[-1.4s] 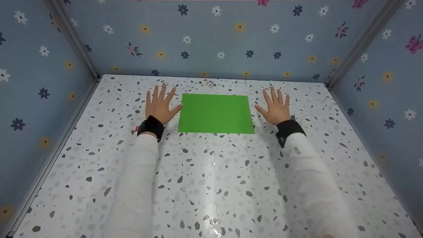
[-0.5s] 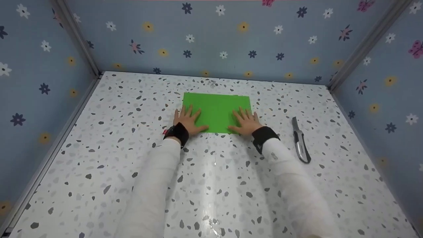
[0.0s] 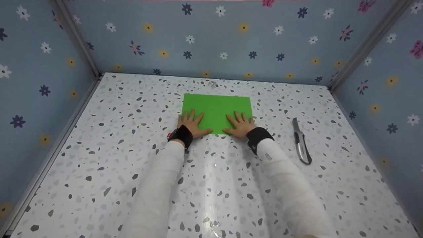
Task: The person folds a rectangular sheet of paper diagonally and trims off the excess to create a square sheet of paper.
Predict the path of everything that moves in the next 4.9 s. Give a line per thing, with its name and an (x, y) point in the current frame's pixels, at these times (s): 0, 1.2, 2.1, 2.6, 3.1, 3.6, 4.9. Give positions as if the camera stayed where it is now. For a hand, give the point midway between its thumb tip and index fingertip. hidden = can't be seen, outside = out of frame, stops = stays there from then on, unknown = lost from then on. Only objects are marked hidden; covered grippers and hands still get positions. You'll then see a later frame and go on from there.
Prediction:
green sheet of paper: (217, 114) (218, 121) (218, 125) (217, 126) (217, 127) hidden (218, 131)
right hand: (221, 118) (217, 129) (216, 140) unknown

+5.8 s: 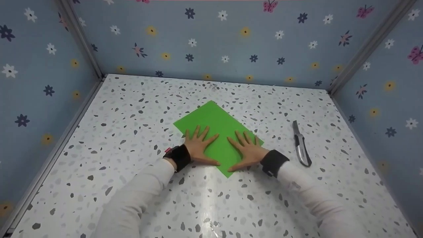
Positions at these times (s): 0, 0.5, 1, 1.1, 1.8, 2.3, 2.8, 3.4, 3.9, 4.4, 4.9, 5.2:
green sheet of paper: (219, 134) (219, 133) (219, 134) (219, 134) (219, 135) (217, 136) (214, 134) (211, 135) (210, 133) stops

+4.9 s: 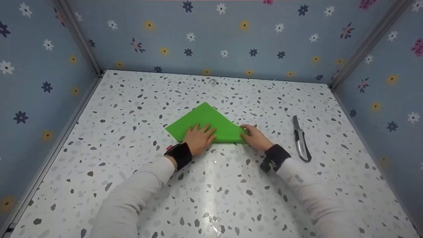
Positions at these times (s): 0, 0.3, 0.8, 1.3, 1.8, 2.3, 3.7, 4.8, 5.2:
right hand: (236, 127) (232, 126) (216, 139) unknown

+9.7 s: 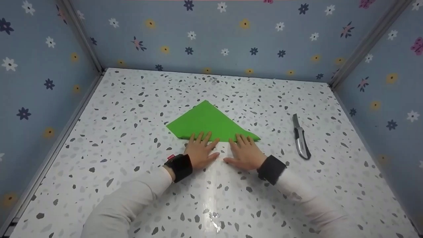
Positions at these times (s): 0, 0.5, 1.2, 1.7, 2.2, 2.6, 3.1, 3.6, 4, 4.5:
right hand: (222, 145) (236, 146) (245, 147) (248, 147) (250, 147) (249, 146) (239, 145) (222, 145) unknown

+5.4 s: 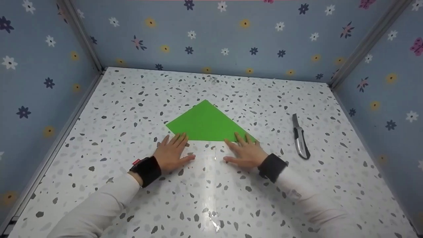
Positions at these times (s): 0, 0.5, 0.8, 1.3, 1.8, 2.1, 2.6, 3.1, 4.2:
green sheet of paper: (208, 124) (208, 125) (209, 124) (208, 124) (208, 125) (208, 124) (209, 125) (212, 124) (217, 121)
left hand: (186, 143) (180, 143) (180, 144) (184, 143) (206, 146) (214, 146) (213, 145) (213, 137) (213, 125)

